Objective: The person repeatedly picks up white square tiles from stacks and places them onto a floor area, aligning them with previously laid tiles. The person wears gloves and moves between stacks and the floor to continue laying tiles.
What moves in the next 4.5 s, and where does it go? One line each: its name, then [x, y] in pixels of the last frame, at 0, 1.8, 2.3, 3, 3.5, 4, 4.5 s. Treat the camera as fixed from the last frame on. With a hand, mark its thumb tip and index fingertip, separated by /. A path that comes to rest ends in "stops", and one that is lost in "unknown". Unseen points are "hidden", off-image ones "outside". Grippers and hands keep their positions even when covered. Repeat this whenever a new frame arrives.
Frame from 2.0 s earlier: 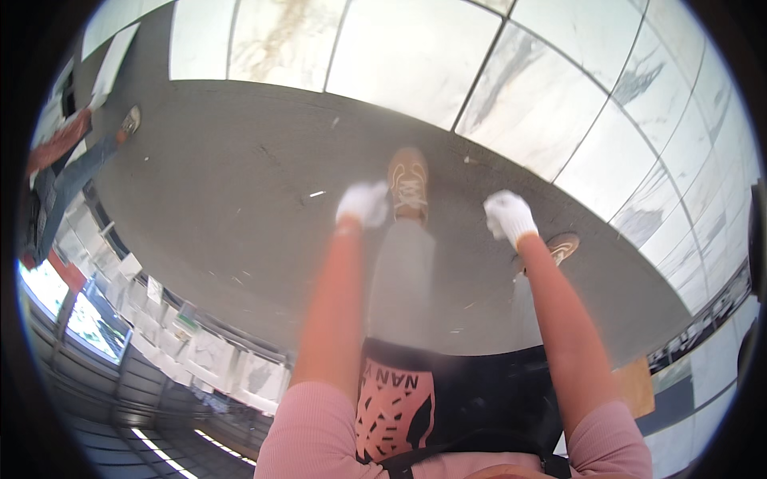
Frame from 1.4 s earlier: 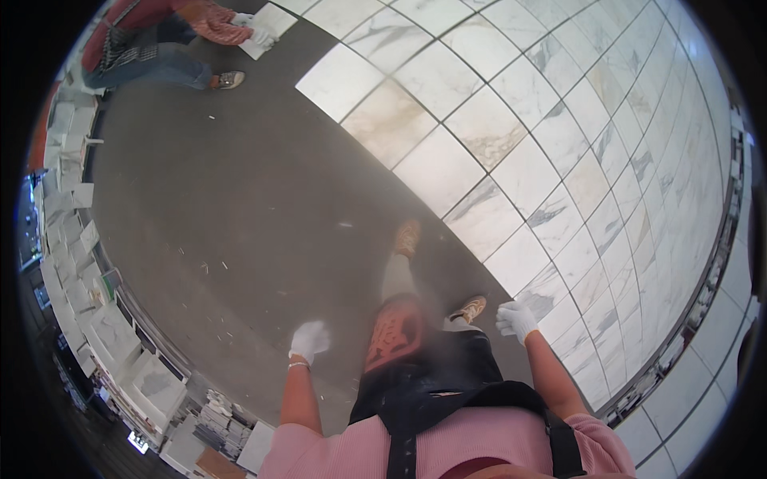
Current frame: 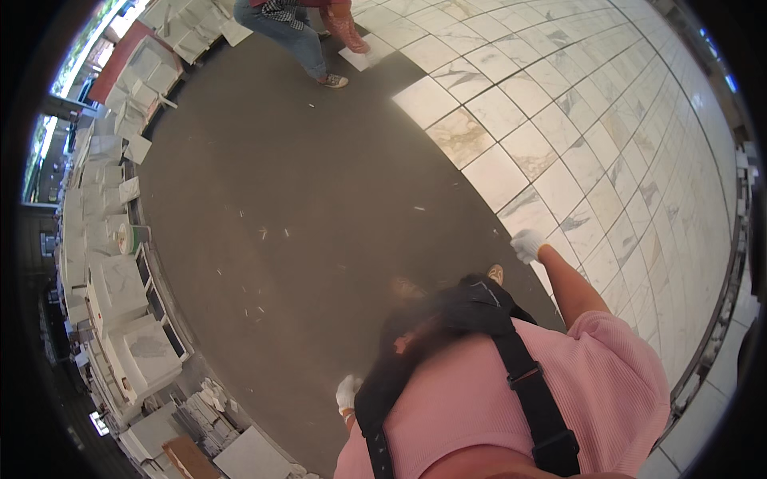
left hand: [347, 375]/[354, 375] [157, 224]/[161, 226] [159, 239]/[162, 241] [123, 181]/[125, 182] [128, 180]/[131, 182] [121, 172]/[122, 173] [115, 140]/[116, 141]
right hand: [513, 247]/[514, 247] [287, 141]/[290, 142] [191, 111]/[192, 111] [192, 118]/[192, 120] [157, 94]/[159, 94] [158, 101]/[160, 102] [147, 97]/[151, 95]

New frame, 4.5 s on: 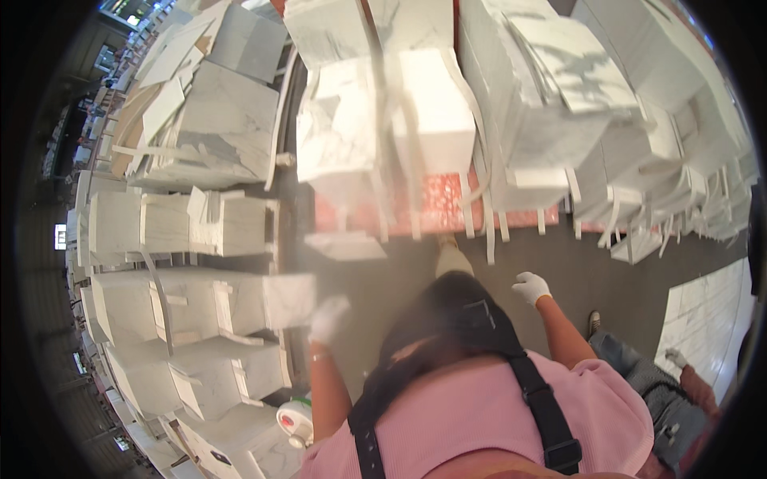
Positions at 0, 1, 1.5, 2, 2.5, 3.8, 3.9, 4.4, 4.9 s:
white marble tile with bold gray vein: [415, 25] [413, 22] [415, 21] [422, 47] [420, 69] [403, 192] [404, 191] [384, 191] [350, 207]
left hand: [345, 308]/[343, 302] [360, 314]/[366, 326] [364, 306]/[362, 312] [357, 324]/[360, 328] [343, 256]/[348, 259] [314, 166]/[338, 168] [314, 170]/[343, 174] [291, 168]/[316, 167] [244, 123]/[264, 129]
right hand: [514, 285]/[517, 279] [420, 3]/outside [420, 4]/outside [431, 40]/[432, 41] [428, 51]/[428, 48] [470, 159]/[463, 171] [471, 158]/[461, 170] [453, 155]/[448, 169] [406, 145]/[393, 162]

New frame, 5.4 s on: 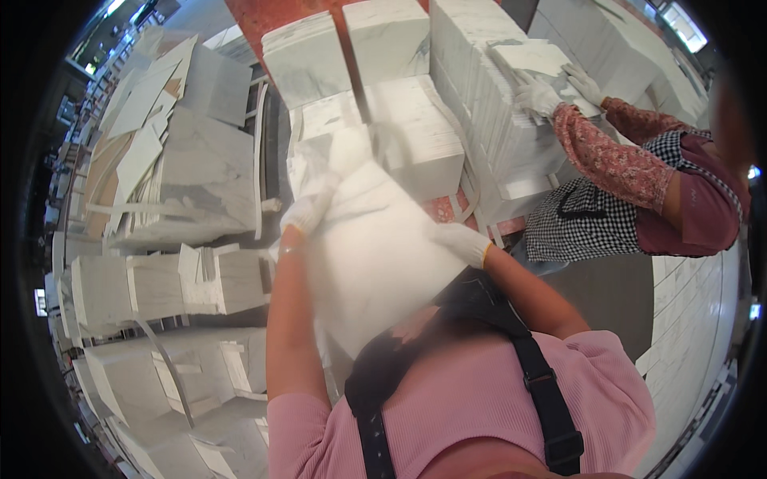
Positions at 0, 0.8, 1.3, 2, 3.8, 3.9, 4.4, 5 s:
white marble tile with bold gray vein: [378, 254] [365, 289] [364, 375] [384, 397] [384, 334] [409, 343] [513, 359] [590, 367]
white marble tile with faint veins: [430, 180] [430, 180] [434, 175] [429, 180] [523, 420] [521, 438] [515, 464] [486, 468]
left hand: [332, 198]/[323, 194] [315, 263]/[315, 275] [321, 356]/[322, 369] [335, 389]/[341, 396] [403, 283]/[384, 274] [441, 304]/[421, 289] [563, 333]/[546, 318] [620, 342]/[614, 337]
right hand: [427, 230]/[422, 233] [431, 250]/[422, 258] [432, 179]/[426, 166] [432, 183]/[425, 171] [530, 451]/[529, 442] [522, 468]/[523, 459] outside [491, 474]/[488, 474]

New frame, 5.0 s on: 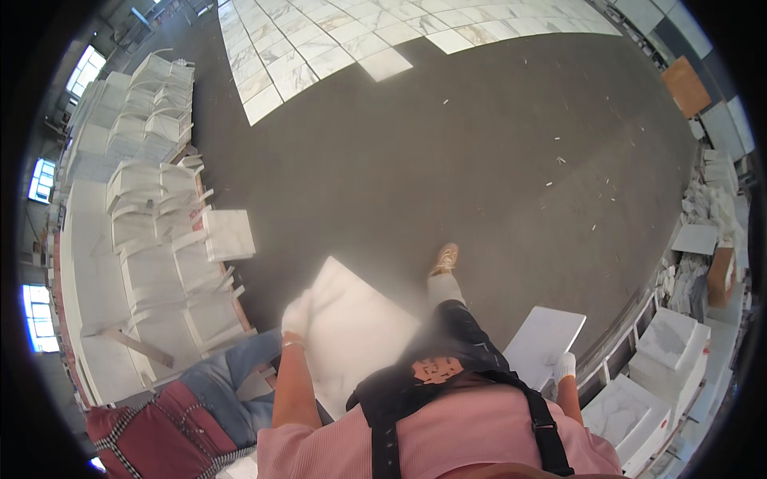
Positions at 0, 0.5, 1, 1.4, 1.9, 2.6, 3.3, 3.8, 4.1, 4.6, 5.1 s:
white marble tile with bold gray vein: [357, 333] [368, 214] [370, 104] [377, 70] [376, 55] [354, 49] [358, 53] [358, 54] [356, 56] [347, 67] [332, 69]
white marble tile with faint veins: [543, 348] [521, 232] [521, 153] [506, 112] [492, 61] [473, 61] [463, 55] [459, 56] [462, 57] [456, 53] [437, 52]
left hand: [307, 297]/[308, 298] [319, 171]/[315, 187] [332, 71]/[328, 88] [337, 46]/[332, 63] [334, 37]/[332, 54] [313, 37]/[313, 55] [316, 48]/[320, 61] [315, 48]/[319, 63] [315, 50]/[319, 65] [308, 56]/[310, 74] [298, 57]/[300, 75]
right hand: [548, 356]/[549, 354] [537, 253]/[540, 259] [533, 183]/[535, 189] [521, 134]/[525, 139] [507, 68]/[511, 74] [490, 72]/[496, 77] [485, 65]/[491, 69] [483, 63]/[489, 68] [481, 65]/[487, 70] [471, 59]/[477, 65] [449, 57]/[451, 59]

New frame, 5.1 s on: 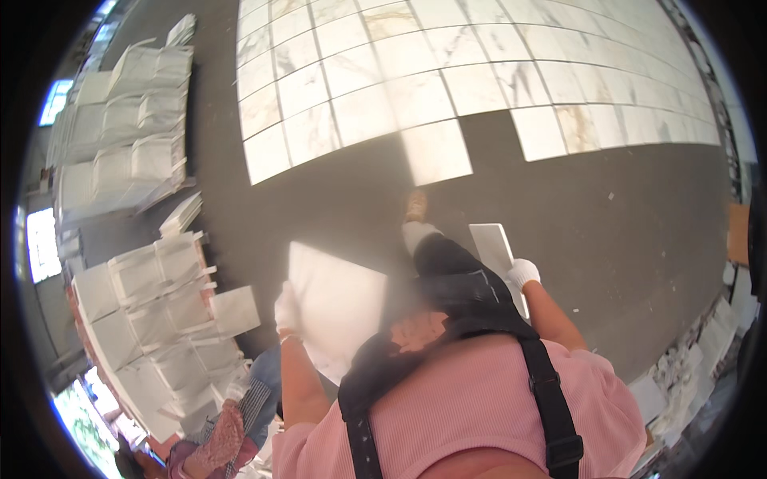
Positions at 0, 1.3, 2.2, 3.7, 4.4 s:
white marble tile with bold gray vein: [336, 308] [282, 318] [298, 223] [327, 193] [327, 192]
white marble tile with faint veins: [497, 263] [437, 218] [409, 196] stops
left hand: [287, 282]/[294, 289] [253, 280]/[255, 293] [263, 232]/[270, 245] [303, 199]/[303, 202] [304, 198]/[307, 205]
right hand: [508, 275]/[510, 269] [427, 237]/[437, 238] [322, 212]/[322, 214] [351, 181]/[355, 182] [355, 181]/[361, 187]

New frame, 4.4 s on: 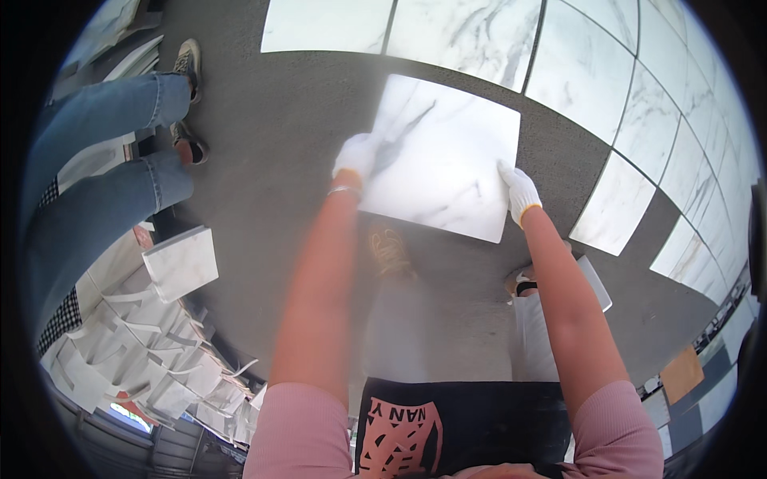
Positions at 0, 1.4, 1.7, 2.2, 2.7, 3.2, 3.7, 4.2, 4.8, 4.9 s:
white marble tile with bold gray vein: [442, 156] [306, 135] [307, 129] [321, 121] [319, 121] [323, 119] [314, 115] stops
white marble tile with faint veins: [591, 287] [591, 287] [591, 287] [591, 287] [591, 287] [591, 287] [591, 287] [578, 300] [587, 329] [602, 339]
left hand: [381, 133]/[373, 141] [253, 123]/[251, 130] [254, 110]/[251, 114] [265, 114]/[261, 112] [267, 114]/[260, 109] [295, 140]/[274, 117] [358, 215]/[359, 204] [532, 333]/[530, 313] [476, 324]/[473, 313] [479, 320]/[474, 305]
right hand: [501, 163]/[493, 170] [365, 156]/[370, 148] [355, 147]/[361, 144] [366, 144]/[377, 139] [361, 145]/[374, 145] [371, 153]/[379, 153] [496, 222]/[504, 212] [572, 334]/[571, 332] [590, 356]/[591, 348] [603, 372]/[606, 365]

